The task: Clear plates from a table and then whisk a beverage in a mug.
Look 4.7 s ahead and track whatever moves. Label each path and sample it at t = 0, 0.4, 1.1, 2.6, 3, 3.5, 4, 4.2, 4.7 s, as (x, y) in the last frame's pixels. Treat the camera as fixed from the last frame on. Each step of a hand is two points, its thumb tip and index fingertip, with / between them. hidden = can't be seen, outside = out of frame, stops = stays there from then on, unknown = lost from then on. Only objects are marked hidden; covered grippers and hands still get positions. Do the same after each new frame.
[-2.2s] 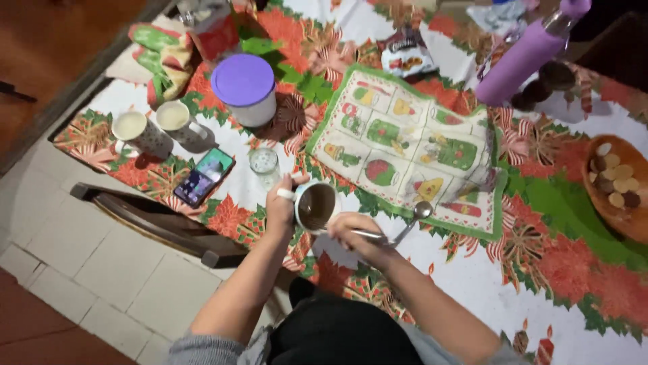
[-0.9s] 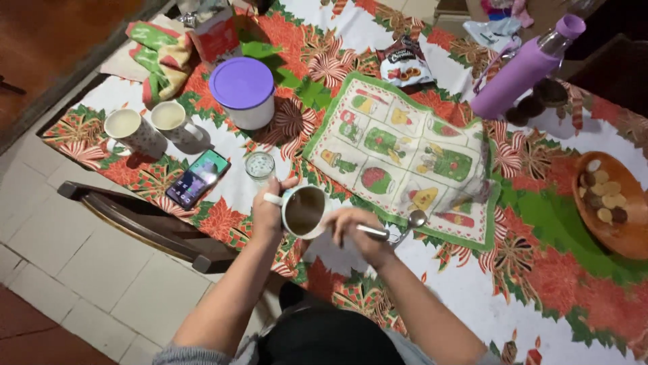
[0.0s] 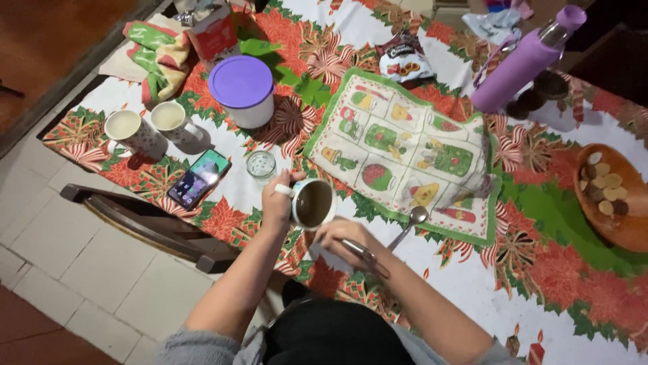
white mug with blue pattern: (313, 203) (317, 200) (313, 203) (327, 202) (317, 199) (322, 201) (322, 203) (317, 200) (323, 203)
metal whisk: (336, 237) (342, 227) (352, 218) (344, 239) (349, 234) (332, 248) (350, 225) (351, 232) (330, 248)
left hand: (283, 170)/(302, 176) (283, 169)/(303, 175) (282, 167)/(304, 175) (298, 162)/(322, 170) (285, 158)/(310, 167) (294, 160)/(316, 170) (293, 160)/(316, 170) (286, 157)/(309, 167) (300, 160)/(319, 172)
right hand: (326, 245)/(327, 245) (332, 228)/(334, 231) (344, 215)/(343, 223) (331, 238)/(334, 246) (342, 238)/(341, 241) (321, 256)/(325, 259) (341, 230)/(340, 232) (343, 236)/(343, 239) (313, 258)/(325, 259)

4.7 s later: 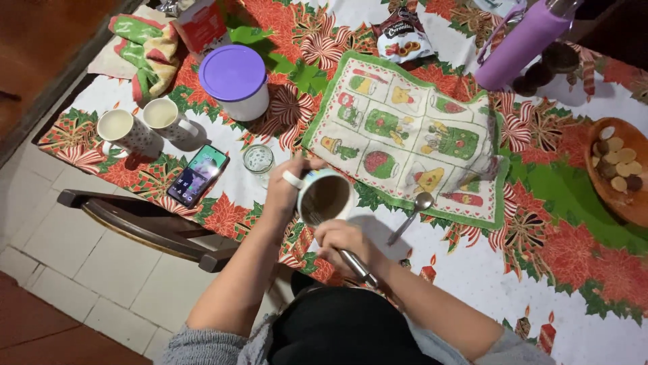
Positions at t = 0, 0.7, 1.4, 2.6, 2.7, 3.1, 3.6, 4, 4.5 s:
metal whisk: (334, 241) (346, 238) (362, 213) (350, 219) (348, 218) (347, 219) (347, 223) (353, 216) (347, 215)
left hand: (297, 154)/(319, 164) (287, 154)/(311, 163) (284, 151)/(309, 158) (283, 159)/(305, 163) (278, 158)/(301, 162) (282, 158)/(305, 162) (286, 161)/(307, 164) stops
right hand: (318, 253)/(330, 253) (334, 249)/(336, 246) (349, 214)/(353, 219) (338, 222)/(343, 226) (342, 227)/(348, 234) (336, 224)/(339, 226) (335, 226)/(335, 226) (357, 217)/(351, 225) (340, 225)/(342, 229)

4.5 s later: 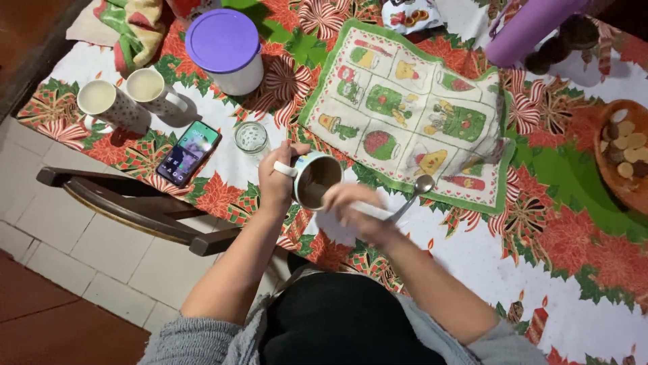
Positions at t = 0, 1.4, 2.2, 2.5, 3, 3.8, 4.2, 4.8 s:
white mug with blue pattern: (317, 179) (317, 172) (321, 177) (322, 179) (321, 182) (316, 183) (324, 183) (335, 191)
metal whisk: (346, 202) (349, 211) (360, 212) (365, 208) (362, 213) (364, 203) (375, 194) (486, 197)
left hand: (284, 142)/(305, 149) (272, 132)/(301, 136) (275, 134)/(304, 139) (277, 138)/(306, 143) (277, 141)/(306, 146) (276, 139)/(308, 146) (286, 139)/(317, 148) (298, 152)/(333, 158)
right hand: (339, 213)/(341, 217) (337, 216)/(341, 220) (353, 221)/(354, 225) (350, 203)/(353, 209) (347, 209)/(348, 213) (368, 204)/(370, 181) (403, 194)/(404, 187) (643, 243)/(603, 210)

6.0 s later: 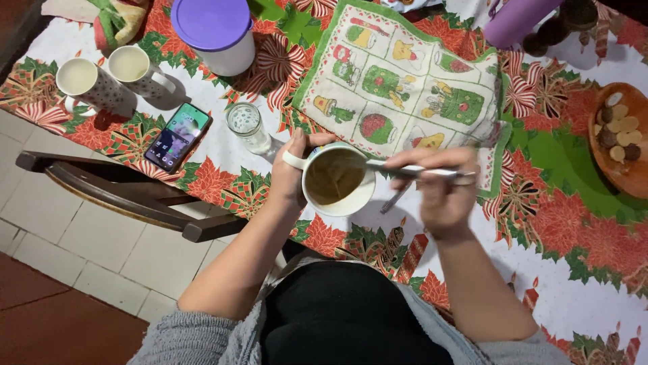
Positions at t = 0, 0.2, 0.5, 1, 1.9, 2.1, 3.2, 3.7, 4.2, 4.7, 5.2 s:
white mug with blue pattern: (337, 178) (335, 179) (334, 177) (331, 179) (325, 169) (323, 176) (321, 181) (320, 180) (320, 183) stops
metal whisk: (390, 167) (390, 184) (392, 168) (391, 177) (360, 188) (360, 195) (347, 196) (346, 197) (344, 201) (347, 199) (345, 195)
left hand: (297, 129)/(328, 138) (296, 130)/(326, 139) (296, 127)/(326, 139) (295, 127)/(325, 140) (286, 134)/(312, 142) (291, 152)/(304, 151) (300, 146)/(312, 149) stops
right hand: (418, 173)/(421, 166) (421, 176)/(421, 169) (423, 171)/(423, 161) (421, 176)/(420, 168) (384, 185)/(388, 182) (376, 195)/(379, 192) (357, 225)/(340, 198) (353, 227)/(339, 203) (355, 231)/(342, 206) (358, 238)/(343, 205) (358, 231)/(345, 205)

